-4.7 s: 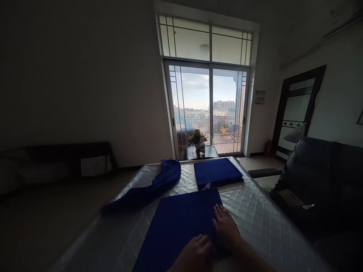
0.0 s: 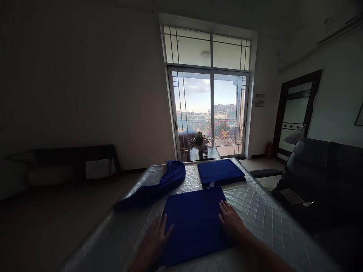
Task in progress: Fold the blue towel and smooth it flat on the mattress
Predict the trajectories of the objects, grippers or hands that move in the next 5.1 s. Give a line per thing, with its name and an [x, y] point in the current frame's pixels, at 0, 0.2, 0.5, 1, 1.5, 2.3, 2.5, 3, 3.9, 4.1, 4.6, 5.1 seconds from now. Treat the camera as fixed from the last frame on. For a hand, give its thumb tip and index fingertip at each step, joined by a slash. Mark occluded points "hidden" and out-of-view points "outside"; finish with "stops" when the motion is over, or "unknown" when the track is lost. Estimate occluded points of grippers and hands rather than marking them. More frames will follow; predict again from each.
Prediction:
right hand: [218, 215]/[219, 204] [221, 215]/[221, 204] [219, 198]/[219, 191] [218, 197]/[215, 189] [216, 194]/[217, 187] [216, 194]/[217, 187] [216, 194]/[217, 188] [216, 194]/[217, 186] [217, 193]/[219, 187] [217, 192]/[219, 186] [214, 194]/[216, 188] [213, 194]/[215, 187]

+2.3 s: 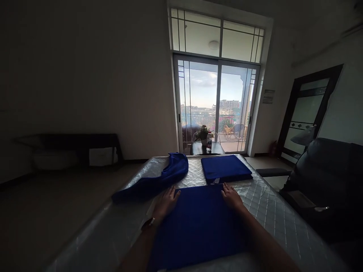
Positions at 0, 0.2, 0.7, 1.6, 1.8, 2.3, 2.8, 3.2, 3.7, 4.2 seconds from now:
left hand: [179, 193]/[176, 188] [175, 191]/[175, 188] [171, 191]/[173, 190] [170, 188]/[169, 187] [173, 185]/[174, 185] [187, 195]/[185, 188] [185, 198]/[187, 190] [199, 192]/[199, 185] [215, 199]/[216, 192] [179, 196]/[172, 191]

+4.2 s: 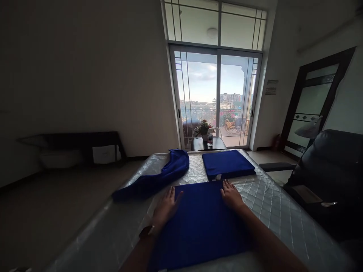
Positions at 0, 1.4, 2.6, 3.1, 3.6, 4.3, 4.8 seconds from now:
left hand: [180, 193]/[173, 188] [189, 199]/[190, 205] unknown

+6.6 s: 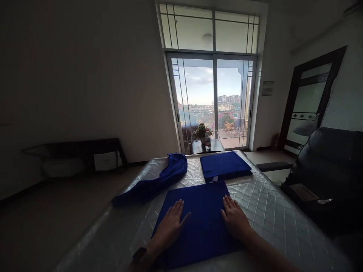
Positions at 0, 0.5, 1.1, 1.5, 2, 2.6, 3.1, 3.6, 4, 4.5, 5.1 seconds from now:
left hand: [189, 215]/[183, 203] [169, 225]/[165, 211] [168, 232]/[166, 216] [168, 231]/[165, 216] [227, 232]/[222, 213] [173, 233]/[169, 218] [173, 236]/[167, 220] [175, 243]/[175, 222] [181, 252]/[181, 228] [181, 253]/[180, 227] [194, 248]/[193, 225]
right hand: [221, 210]/[223, 199] [221, 210]/[223, 199] [220, 220]/[222, 207] [221, 227]/[223, 212] [222, 229]/[223, 213] [221, 227]/[224, 211] [221, 226]/[223, 211] [220, 228]/[224, 212] [221, 236]/[225, 217] [216, 217]/[219, 204] [220, 215]/[223, 201]

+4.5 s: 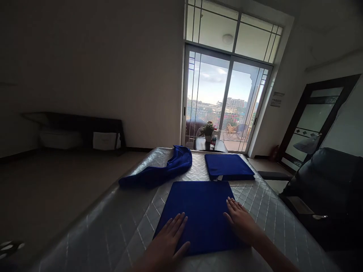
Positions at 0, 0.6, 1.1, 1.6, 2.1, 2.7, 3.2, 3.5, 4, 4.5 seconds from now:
left hand: [189, 242]/[188, 218] [202, 239]/[200, 218] [232, 216]/[224, 203] [190, 217]/[182, 203] [188, 217]/[179, 203] [187, 217]/[177, 202] [187, 219]/[178, 203] [189, 214]/[179, 200] [229, 198]/[223, 190] [188, 192]/[179, 186]
right hand: [224, 214]/[226, 202] [227, 212]/[229, 201] [228, 214]/[229, 202] [227, 213]/[229, 201] [225, 214]/[228, 202] [220, 195]/[223, 186] [224, 195]/[225, 187] stops

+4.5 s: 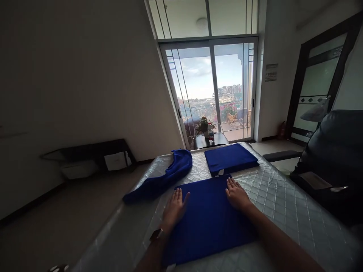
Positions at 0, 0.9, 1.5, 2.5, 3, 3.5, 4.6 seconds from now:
left hand: [187, 194]/[180, 190] [187, 195]/[178, 190] [187, 196]/[178, 191] [200, 188]/[195, 182] [189, 189]/[182, 185] stops
right hand: [226, 189]/[227, 180] [223, 183]/[224, 175] [224, 183]/[226, 176] [224, 183]/[225, 176] [224, 183]/[225, 176] [224, 184]/[224, 176] [227, 201]/[229, 189]

